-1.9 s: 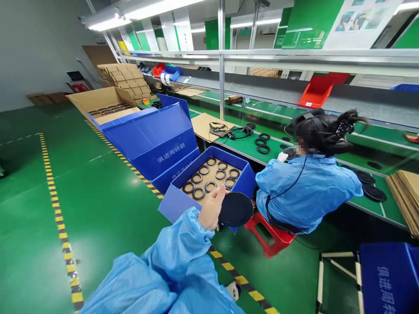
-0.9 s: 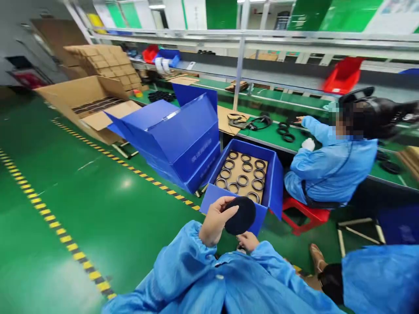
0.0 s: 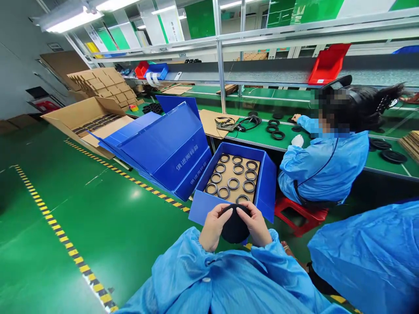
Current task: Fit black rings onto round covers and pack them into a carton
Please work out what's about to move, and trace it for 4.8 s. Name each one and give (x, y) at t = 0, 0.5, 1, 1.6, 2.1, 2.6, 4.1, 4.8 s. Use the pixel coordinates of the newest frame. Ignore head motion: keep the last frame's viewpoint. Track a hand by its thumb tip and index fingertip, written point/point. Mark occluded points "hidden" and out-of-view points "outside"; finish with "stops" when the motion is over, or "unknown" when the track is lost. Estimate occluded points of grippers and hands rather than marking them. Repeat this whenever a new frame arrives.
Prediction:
black round cover: (234, 223) (249, 228) (261, 220) (275, 210) (237, 214) (181, 225) (109, 176) (104, 181)
left hand: (234, 211)/(234, 209) (245, 208)/(249, 209) (233, 223)/(233, 220) (204, 252)/(205, 246) (174, 278)/(175, 273) (124, 288)/(131, 283) (96, 182)/(112, 172) (89, 184)/(107, 176)
right hand: (237, 210)/(237, 209) (256, 213)/(254, 212) unknown

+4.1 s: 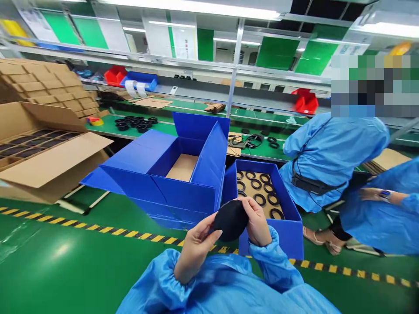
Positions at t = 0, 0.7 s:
black round cover: (230, 220) (217, 230)
left hand: (221, 234)/(220, 214) (205, 242)/(208, 222)
right hand: (244, 200)/(236, 203) (235, 210)/(229, 211)

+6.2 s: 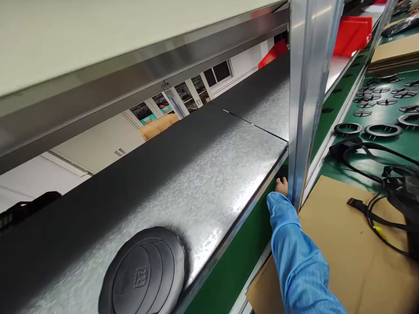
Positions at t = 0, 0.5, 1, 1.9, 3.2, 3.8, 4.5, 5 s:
right hand: (278, 174)/(279, 175) (231, 250)/(235, 246) unknown

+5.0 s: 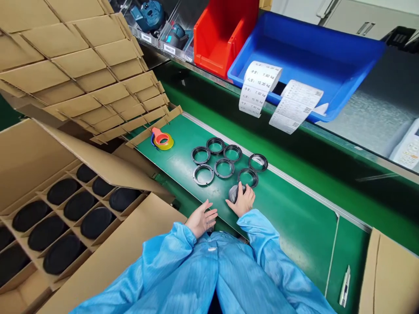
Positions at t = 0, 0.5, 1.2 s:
black round cover: (236, 194) (237, 208) (205, 241)
black plastic ring: (236, 199) (237, 211) (207, 246)
left hand: (208, 200)/(214, 204) (199, 206)/(203, 207) (200, 244)/(197, 227)
right hand: (228, 200)/(241, 184) (232, 205)/(243, 192) (205, 248)/(205, 213)

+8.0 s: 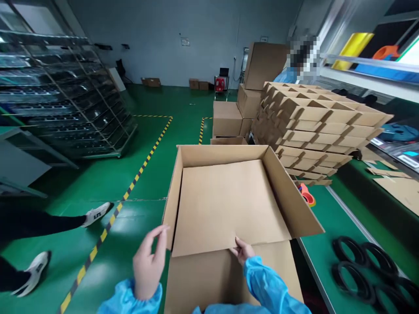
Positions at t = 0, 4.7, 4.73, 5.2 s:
cardboard carton with dividers: (230, 214) (212, 206) (212, 207) (219, 205)
left hand: (166, 234)/(167, 227) (186, 183)/(185, 182) (187, 183)/(186, 181) (214, 190)/(214, 181)
right hand: (234, 233)/(234, 234) (257, 196)/(258, 191) (252, 202)/(253, 195) (234, 230)/(239, 218)

